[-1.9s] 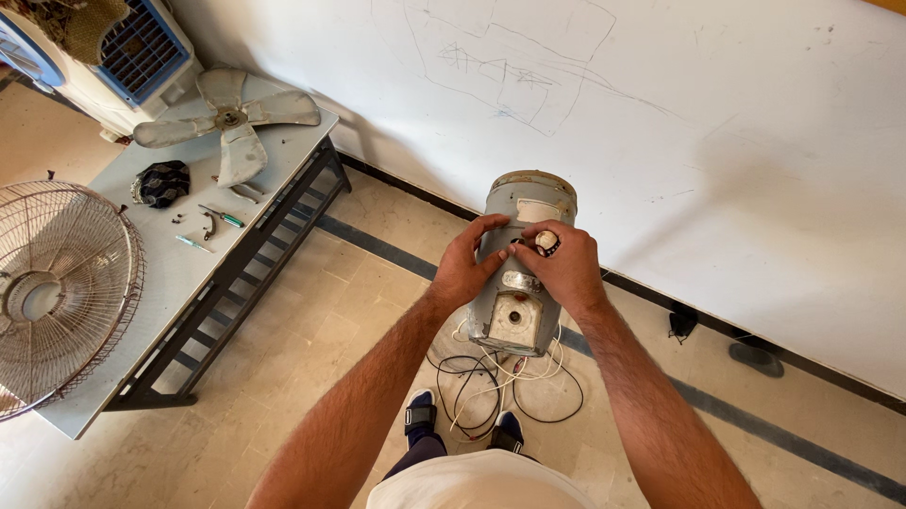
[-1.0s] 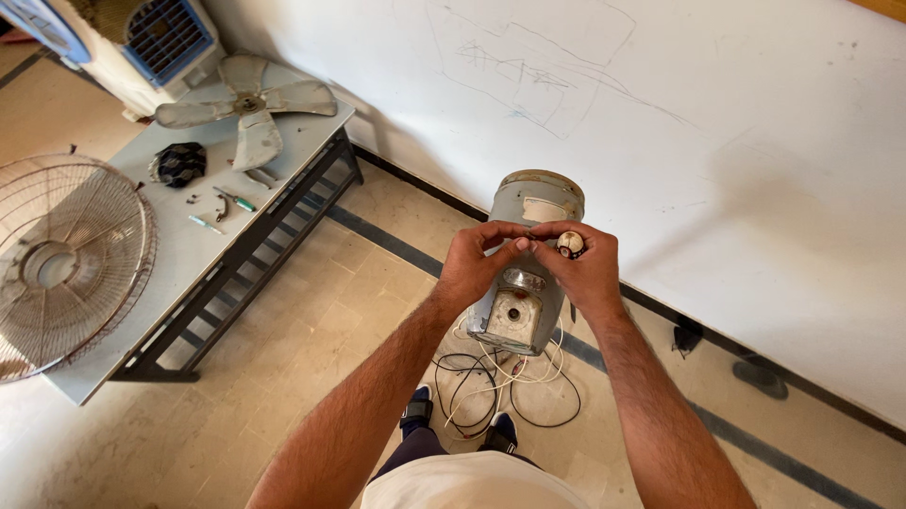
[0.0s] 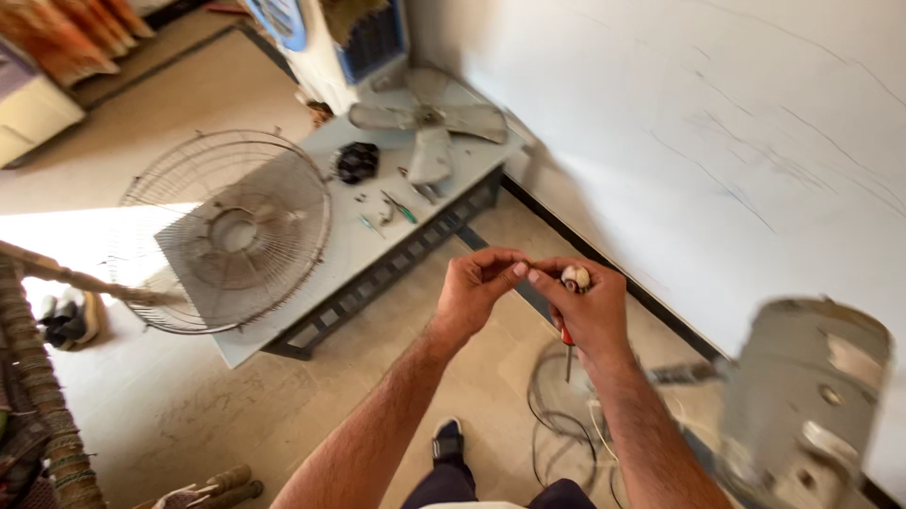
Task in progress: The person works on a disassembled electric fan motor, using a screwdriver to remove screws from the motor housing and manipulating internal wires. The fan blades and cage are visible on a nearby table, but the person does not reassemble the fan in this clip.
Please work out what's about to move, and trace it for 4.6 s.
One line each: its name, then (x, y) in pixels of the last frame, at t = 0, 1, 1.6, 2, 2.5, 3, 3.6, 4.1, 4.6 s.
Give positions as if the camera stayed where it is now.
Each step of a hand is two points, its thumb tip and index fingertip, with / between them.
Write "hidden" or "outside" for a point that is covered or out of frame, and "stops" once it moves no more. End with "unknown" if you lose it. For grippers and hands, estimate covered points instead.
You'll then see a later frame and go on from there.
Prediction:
screwdriver with stars-and-stripes handle: (569, 311) (502, 149) (494, 173) (495, 183) (498, 178) (512, 140) (577, 180) (789, 400) outside
small metal screw: (528, 266) (484, 124) (479, 165) (481, 175) (480, 167) stops
left hand: (524, 266)/(528, 259) (428, 134)/(428, 132) (430, 152)/(431, 154) (432, 155)/(433, 157) (432, 148)/(434, 152) (431, 104)/(434, 106) (502, 107)/(511, 111) (644, 241)/(652, 244) (752, 329)/(760, 317)
right hand: (531, 274)/(536, 270) (485, 130)/(489, 132) (482, 169)/(485, 170) (484, 180)/(486, 181) (484, 173)/(489, 174) (511, 119)/(514, 122) (597, 168)/(610, 160) (837, 411)/(886, 405) outside

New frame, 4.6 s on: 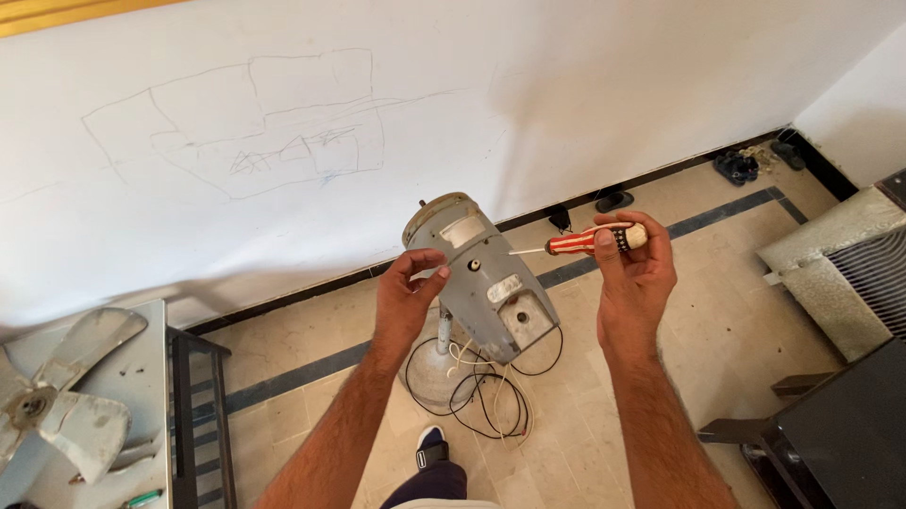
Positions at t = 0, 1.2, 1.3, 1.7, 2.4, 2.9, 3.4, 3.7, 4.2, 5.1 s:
screwdriver with stars-and-stripes handle: (580, 242) (569, 179) (568, 179) (566, 183) (558, 186) (558, 178) stops
left hand: (447, 271)/(440, 257) (525, 242)/(489, 210) (527, 241)/(489, 209) (525, 241)/(495, 214) stops
right hand: (604, 233)/(618, 215) (573, 169)/(570, 141) (573, 168)/(571, 140) (566, 181)/(562, 149) (564, 191)/(550, 158) (557, 166)/(558, 135) (564, 163)/(571, 139) (570, 159)/(568, 134) (570, 155)/(568, 132) (566, 164)/(567, 135)

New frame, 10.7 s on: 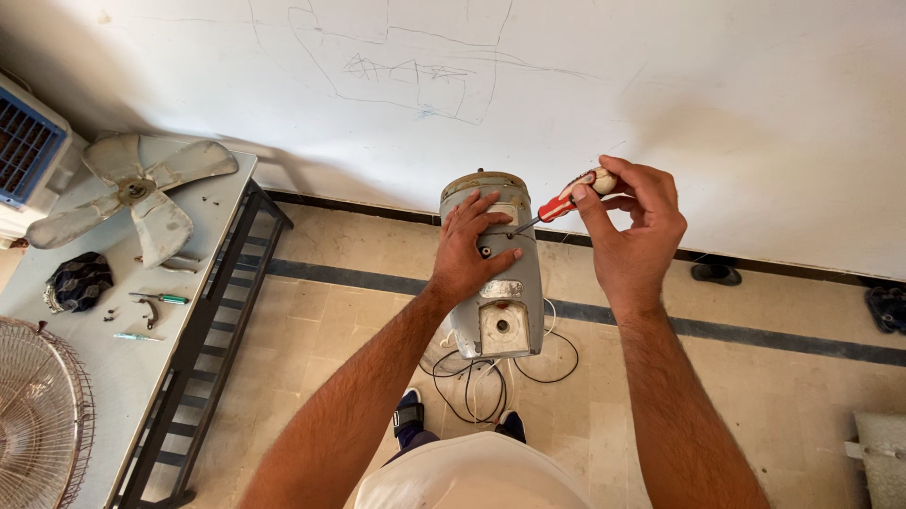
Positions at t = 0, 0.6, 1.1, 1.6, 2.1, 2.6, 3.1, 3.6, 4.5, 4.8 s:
screwdriver with stars-and-stripes handle: (563, 204) (562, 199) (562, 202) (561, 204) (562, 204) (563, 204) (564, 202) (581, 195) (569, 200) (566, 201)
right hand: (580, 187)/(602, 160) (586, 189)/(606, 157) (577, 190)/(601, 159) (579, 190)/(601, 164) (584, 191)/(603, 164) (579, 193)/(600, 163) (578, 191)/(603, 157) (595, 185)/(631, 146) (580, 191)/(614, 154) (577, 192)/(612, 154)

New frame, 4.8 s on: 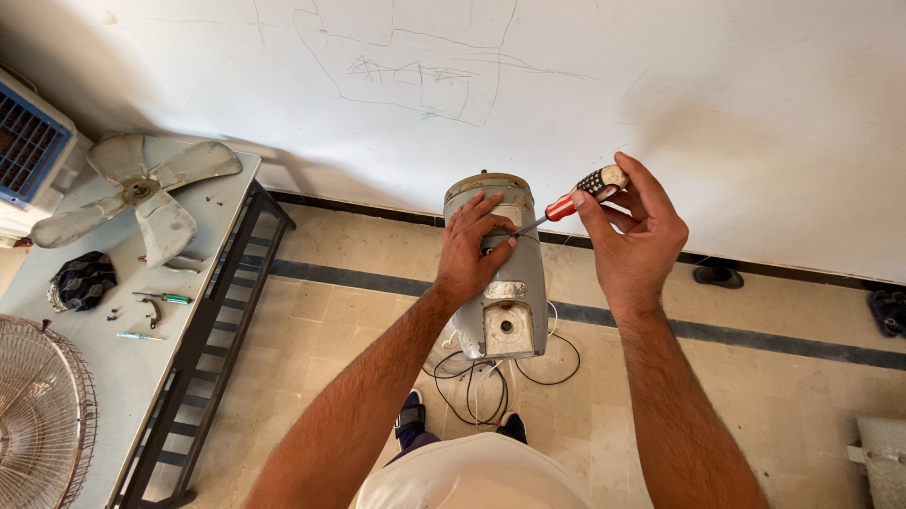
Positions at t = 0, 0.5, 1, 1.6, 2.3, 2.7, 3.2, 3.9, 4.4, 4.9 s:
right hand: (581, 194)/(615, 156) (580, 195)/(612, 156) (578, 194)/(608, 157) (592, 183)/(610, 151) (595, 185)/(615, 156) (605, 182)/(617, 152) (592, 187)/(611, 157) (597, 182)/(617, 144) (599, 186)/(618, 146) (589, 191)/(617, 151)

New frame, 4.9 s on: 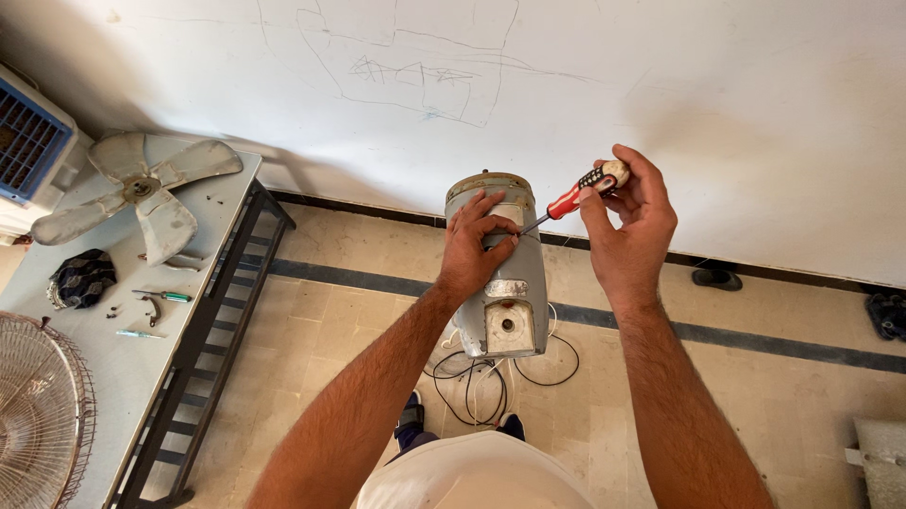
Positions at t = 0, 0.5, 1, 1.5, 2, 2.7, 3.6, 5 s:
screwdriver with stars-and-stripes handle: (572, 199) (599, 220) (552, 244) (408, 279) (169, 276) (232, 194) (258, 209) (283, 200)
small metal screw: (520, 235) (517, 235) (504, 232) (371, 273) (148, 277) (208, 190) (246, 209) (207, 194)
left hand: (515, 242)/(515, 231) (512, 242)/(512, 232) (496, 234)/(504, 226) (364, 273)/(378, 273) (139, 274)/(161, 277) (114, 202)/(126, 207) (174, 209)/(185, 213) (249, 212)/(259, 227)
right hand: (587, 190)/(615, 150) (566, 207)/(570, 198) (513, 245)/(512, 227) (369, 286)/(367, 267) (127, 281)/(133, 266) (212, 192)/(217, 191) (248, 212)/(248, 207) (283, 191)/(300, 170)

